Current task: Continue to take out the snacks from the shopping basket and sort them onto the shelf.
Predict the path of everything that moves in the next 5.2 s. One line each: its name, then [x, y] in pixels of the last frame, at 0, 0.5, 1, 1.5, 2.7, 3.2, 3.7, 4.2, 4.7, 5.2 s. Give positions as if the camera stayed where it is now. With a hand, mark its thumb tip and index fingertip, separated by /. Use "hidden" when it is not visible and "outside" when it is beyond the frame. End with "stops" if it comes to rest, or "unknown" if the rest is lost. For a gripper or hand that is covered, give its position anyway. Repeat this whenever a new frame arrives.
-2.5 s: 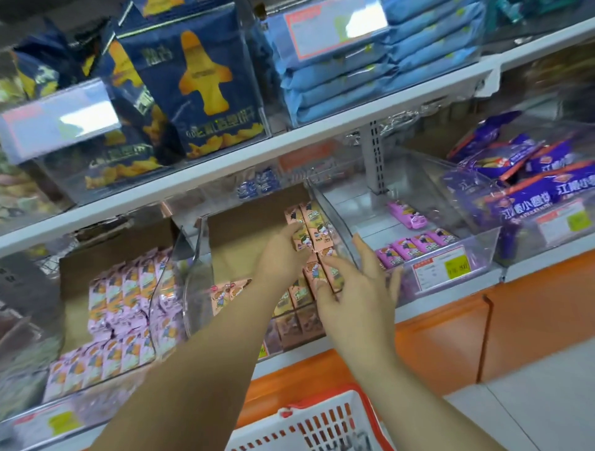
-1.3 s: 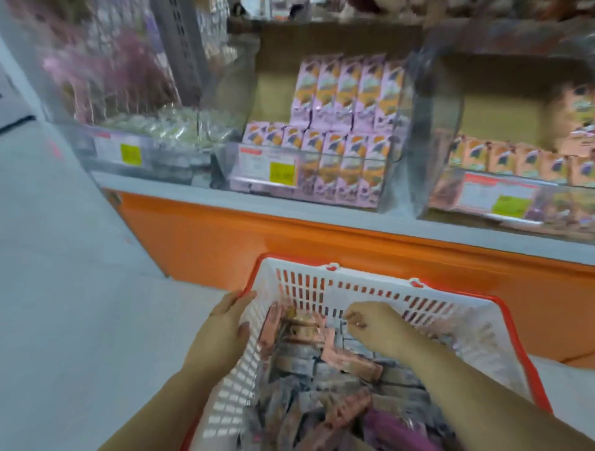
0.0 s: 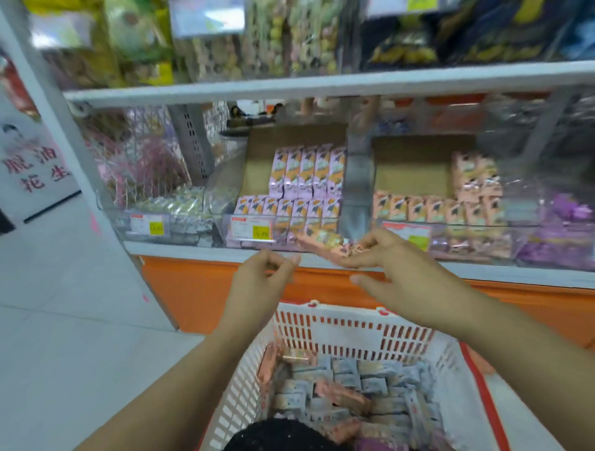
peach snack packet: [324, 243] [407, 179] [445, 162] [450, 175] hidden hidden [448, 177] stops
peach snack packet: [268, 364] [268, 364] [268, 364] [268, 364] [268, 364] [270, 352] [290, 278] [372, 184] [423, 162] [432, 171]
left hand: [296, 253]/[290, 271] [410, 183]/[423, 203] [449, 158]/[435, 158] [452, 181]/[442, 186] [238, 349]/[245, 329] [237, 349]/[244, 329] [266, 291]/[269, 298] [370, 191]/[362, 187] [425, 160]/[414, 156] [431, 176]/[434, 161]
right hand: [346, 274]/[329, 254] [443, 223]/[431, 197] [475, 226]/[469, 225] [469, 222]/[465, 207] [275, 372]/[284, 363] [269, 366]/[273, 366] [297, 293]/[305, 278] [373, 224]/[383, 195] [443, 224]/[446, 214] [442, 223]/[441, 211]

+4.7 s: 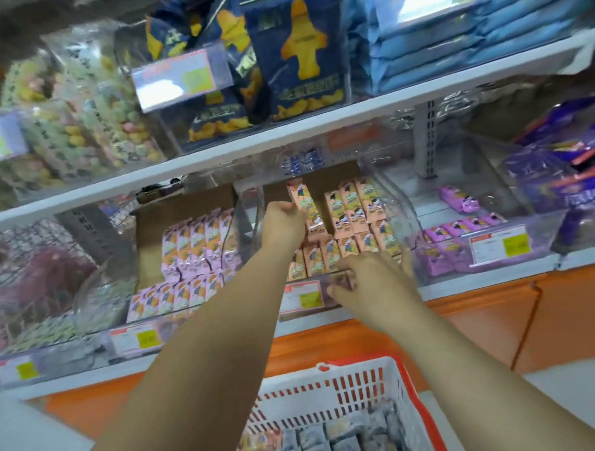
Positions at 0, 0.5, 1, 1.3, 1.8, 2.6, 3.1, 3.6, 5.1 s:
peach snack packet: [305, 206] [322, 209] stops
peach snack packet: outside outside outside outside outside [207, 423] [216, 342] [285, 219] [306, 216]
left hand: [304, 205]/[293, 203] [321, 214]/[321, 198] [238, 295]/[253, 285] [176, 415]/[188, 397] outside/[173, 433] [150, 417]/[157, 391] [209, 344]/[215, 344] [288, 227]/[282, 228] [162, 443]/[174, 422]
right hand: [326, 276]/[334, 259] [326, 273]/[328, 257] [282, 352]/[277, 344] [287, 424]/[282, 417] outside [221, 424]/[180, 434] [211, 398]/[188, 349] [324, 292]/[324, 261] [275, 412]/[269, 405]

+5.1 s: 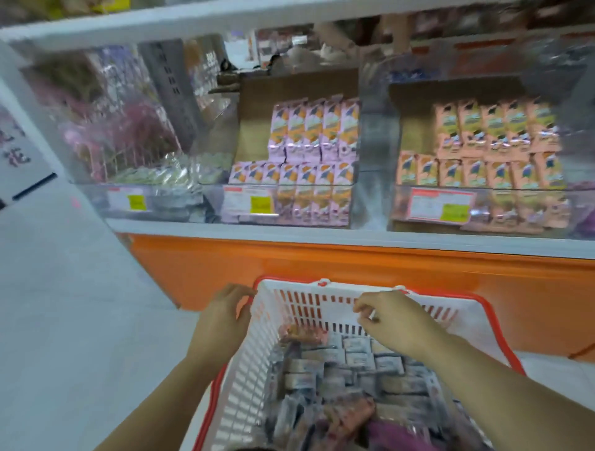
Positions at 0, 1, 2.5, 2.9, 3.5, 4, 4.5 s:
peach snack packet: [304, 334] [297, 339] [453, 108] [440, 114] [427, 120] [426, 127] [426, 127]
left hand: [246, 305]/[255, 292] [244, 325]/[240, 299] [475, 126]/[435, 134] unknown
right hand: [359, 312]/[349, 305] [307, 347]/[310, 332] [500, 195]/[487, 180] [509, 185]/[488, 179] [503, 181]/[481, 167] [389, 307]/[375, 300] [367, 416]/[353, 414]

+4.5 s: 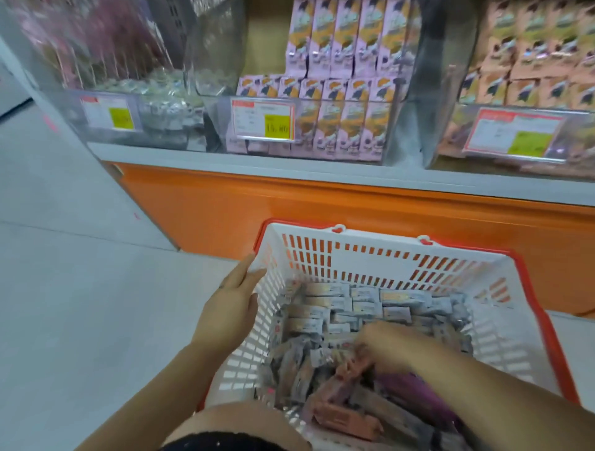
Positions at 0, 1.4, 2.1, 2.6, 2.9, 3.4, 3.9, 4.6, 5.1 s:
peach snack packet: [354, 365] [560, 44] [465, 16] [488, 8] [480, 31] stops
magenta snack packet: [416, 394] [416, 394] [416, 394] [416, 394] [416, 394] [416, 394] [394, 328] outside outside
left hand: [252, 290]/[263, 263] outside [487, 31]/[487, 17] [501, 41]/[529, 6] [392, 178]/[405, 170] [255, 282]/[259, 254] [264, 284]/[260, 256] outside outside
right hand: [378, 362]/[362, 360] outside [591, 108]/[571, 90] [593, 110]/[574, 86] [457, 245]/[436, 236] [402, 359]/[405, 363] [392, 319]/[377, 305] outside outside

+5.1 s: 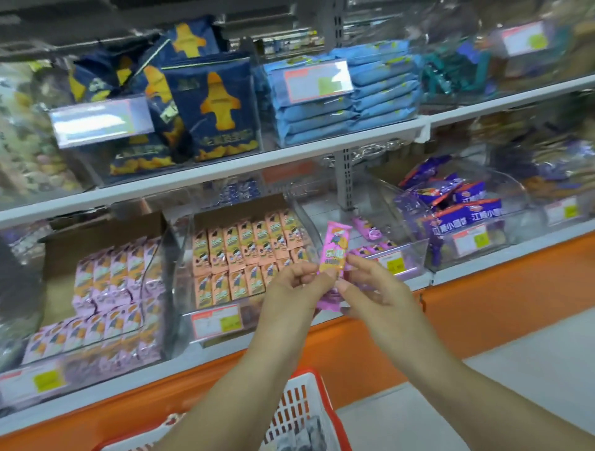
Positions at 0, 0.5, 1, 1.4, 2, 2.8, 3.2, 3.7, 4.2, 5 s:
magenta snack packet: [333, 261] [353, 207] [351, 226] [351, 230] [354, 229] [329, 255] hidden hidden hidden hidden
white and green snack packet: hidden hidden hidden hidden hidden hidden hidden [301, 449] outside outside
left hand: [331, 270]/[325, 272] [313, 224]/[314, 202] unknown
right hand: [333, 279]/[339, 258] [355, 217]/[355, 201] [351, 227]/[358, 231] [366, 236]/[347, 225] [364, 241]/[350, 228] [249, 370]/[241, 369] outside outside outside outside

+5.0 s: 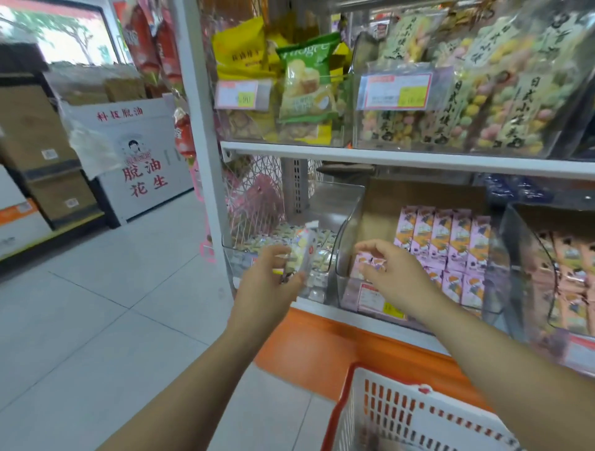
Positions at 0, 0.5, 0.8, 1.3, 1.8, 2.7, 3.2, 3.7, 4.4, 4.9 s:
white and green snack packet: [300, 251] [331, 217] [338, 235] hidden hidden hidden hidden hidden hidden hidden
white and green snack packet: hidden hidden hidden hidden [365, 439] [366, 433] [358, 344] [287, 239] [334, 225] [326, 235]
left hand: [303, 268]/[292, 248] [333, 225]/[329, 227] [336, 233]/[336, 237] [309, 238]/[321, 230] [339, 411]/[341, 386] [340, 409]/[342, 386] [328, 358]/[334, 355] [292, 258]/[294, 252] [328, 231]/[324, 234] [321, 233]/[322, 231]
right hand: [358, 262]/[350, 246] [354, 252]/[335, 222] [351, 252]/[335, 221] [363, 255]/[350, 241] [403, 432]/[394, 423] [367, 449]/[367, 437] [372, 353]/[363, 342] [327, 284]/[310, 252] [347, 256]/[329, 222] [350, 251]/[334, 223]

